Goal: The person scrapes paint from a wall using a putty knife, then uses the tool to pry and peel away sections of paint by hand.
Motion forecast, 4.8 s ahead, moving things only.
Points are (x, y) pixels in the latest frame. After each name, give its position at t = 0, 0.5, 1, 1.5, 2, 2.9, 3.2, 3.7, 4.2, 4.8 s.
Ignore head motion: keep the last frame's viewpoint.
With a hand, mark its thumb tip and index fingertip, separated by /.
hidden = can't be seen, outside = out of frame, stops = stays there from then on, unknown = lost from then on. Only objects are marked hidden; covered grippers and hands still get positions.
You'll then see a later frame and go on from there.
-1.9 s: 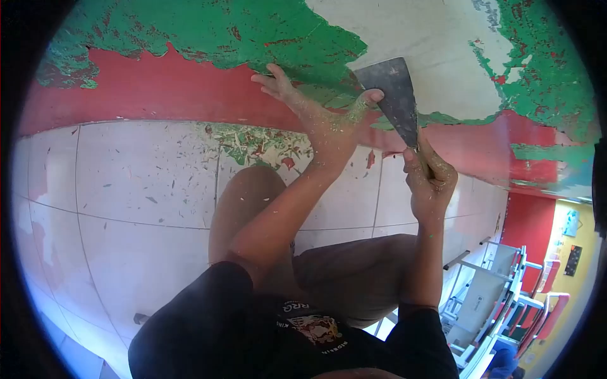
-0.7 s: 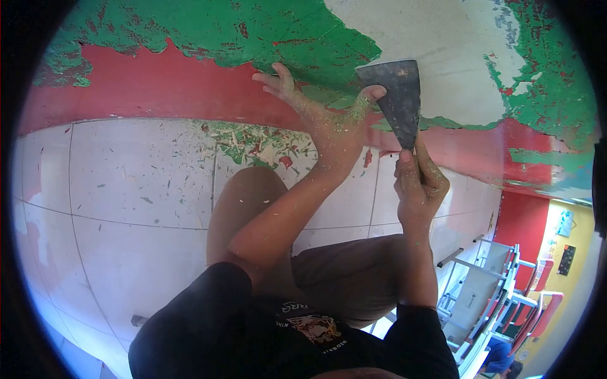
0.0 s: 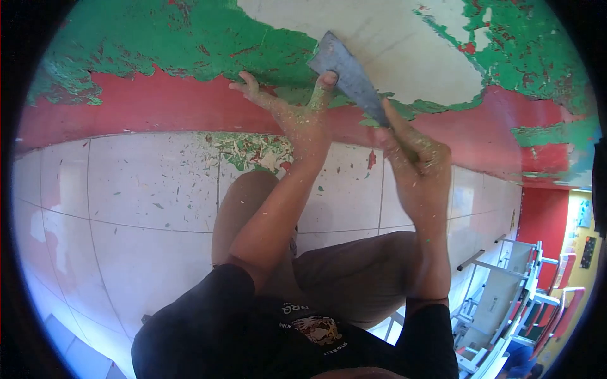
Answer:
metal putty knife: (355, 82) (317, 72) (359, 84) (358, 88) (299, 78) (376, 108) (374, 105) (345, 98) (375, 105) (369, 104)
left hand: (339, 74)/(240, 77) (321, 73)/(240, 78) (342, 81)/(229, 69) (347, 90)/(233, 60) (299, 76)/(220, 71) (360, 111)/(256, 79) (360, 108)/(256, 79) (347, 105)/(249, 83) (355, 100)/(255, 79) (353, 99)/(255, 79)
right hand: (380, 131)/(390, 100) (354, 98)/(348, 70) (384, 140)/(389, 108) (376, 138)/(383, 110) (328, 130)/(330, 100) (388, 151)/(395, 129) (388, 149)/(397, 125) (366, 142)/(370, 114) (389, 146)/(399, 125) (382, 146)/(390, 122)

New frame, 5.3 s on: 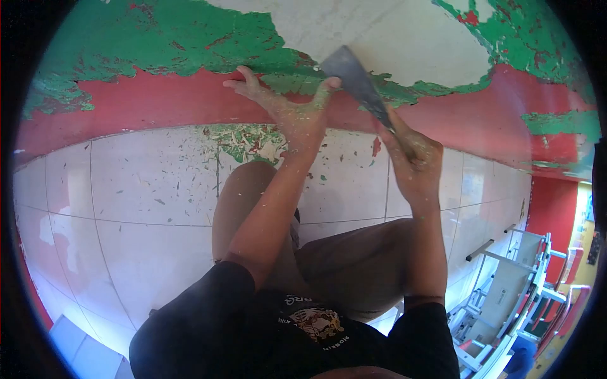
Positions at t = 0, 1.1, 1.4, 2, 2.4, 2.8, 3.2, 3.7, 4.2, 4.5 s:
metal putty knife: (360, 86) (362, 85) (336, 93) (364, 86) (369, 79) (357, 80) (329, 81) (361, 86) (354, 81) (317, 84)
left hand: (340, 80)/(236, 72) (348, 90)/(238, 70) (343, 90)/(235, 73) (352, 89)/(237, 73) (356, 85)/(238, 74) (346, 81)/(237, 73) (331, 81)/(240, 74) (345, 85)/(239, 75) (339, 82)/(243, 73) (321, 85)/(241, 73)
right hand: (382, 134)/(389, 104) (381, 126)/(387, 101) (362, 132)/(364, 103) (386, 137)/(397, 113) (396, 128)/(403, 106) (382, 129)/(388, 98) (361, 131)/(362, 96) (376, 136)/(389, 109) (378, 126)/(385, 96) (346, 132)/(346, 103)

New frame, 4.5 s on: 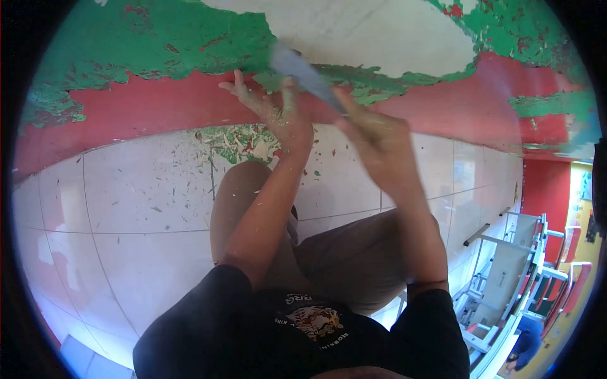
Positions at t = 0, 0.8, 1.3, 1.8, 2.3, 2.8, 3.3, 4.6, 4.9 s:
metal putty knife: (310, 80) (316, 78) (358, 79) (279, 83) (350, 79) (346, 76) (350, 79) (346, 72) (348, 72)
right hand: (342, 124)/(340, 97) (344, 119)/(348, 89) (373, 125)/(382, 100) (313, 128)/(308, 95) (369, 125)/(379, 101) (366, 115)/(374, 90) (378, 125)/(378, 97) (374, 121)/(381, 89) (377, 120)/(383, 89)

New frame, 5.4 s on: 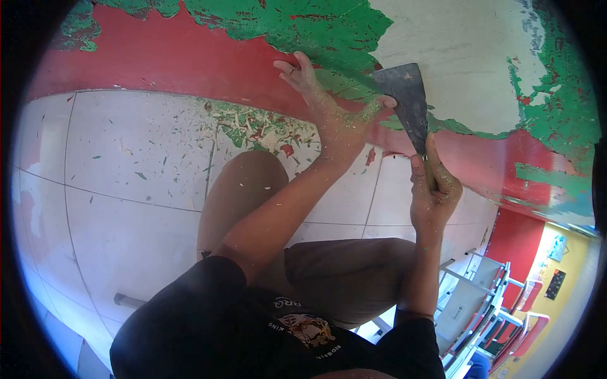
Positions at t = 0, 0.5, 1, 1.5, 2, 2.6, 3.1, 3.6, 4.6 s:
metal putty knife: (411, 107) (407, 104) (410, 109) (398, 98) (414, 103) (379, 90) (411, 104) (406, 104) (411, 107)
left hand: (397, 110)/(294, 55) (394, 105)/(294, 56) (398, 106)/(294, 56) (381, 93)/(287, 57) (403, 114)/(293, 59) (383, 96)/(288, 60) (400, 110)/(295, 61) stops
right hand: (412, 159)/(428, 135) (409, 153)/(422, 126) (414, 158)/(425, 131) (406, 156)/(415, 125) (426, 154)/(436, 128) (421, 132)/(418, 99) (428, 154)/(436, 126) (418, 163)/(430, 135) (417, 163)/(426, 140)

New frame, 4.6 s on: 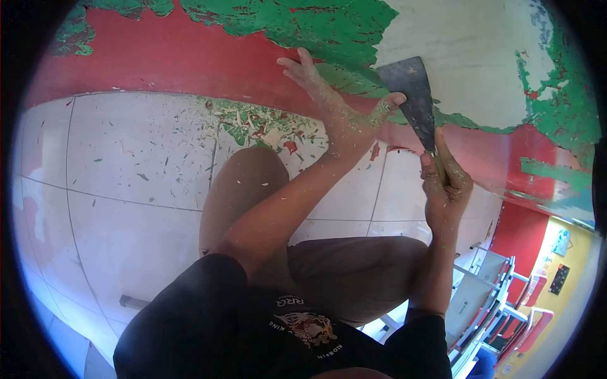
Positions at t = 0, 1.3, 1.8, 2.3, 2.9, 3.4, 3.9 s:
metal putty knife: (416, 101) (413, 109) (403, 107) (409, 107) (402, 107) (406, 107) (408, 102)
left hand: (404, 103)/(297, 53) (400, 99)/(292, 59) (392, 99)/(271, 54) (394, 94)/(270, 52) (393, 87)/(263, 51) (397, 91)/(269, 51) (393, 85)/(270, 53)
right hand: (423, 159)/(433, 135) (405, 154)/(418, 134) (400, 153)/(414, 134) (400, 156)/(417, 136) (397, 156)/(409, 127) (404, 155)/(415, 129) (406, 147)/(419, 127)

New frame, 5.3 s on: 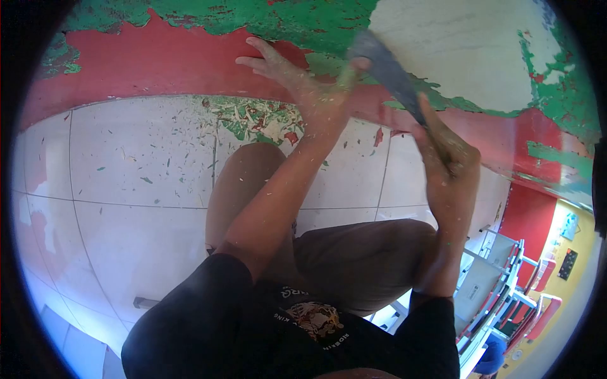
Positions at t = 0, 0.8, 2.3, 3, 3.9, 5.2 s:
metal putty knife: (395, 79) (412, 89) (336, 65) (401, 87) stops
right hand: (417, 126)/(428, 93) (417, 144)/(431, 118) (371, 126)/(375, 90) (411, 141)/(421, 115) stops

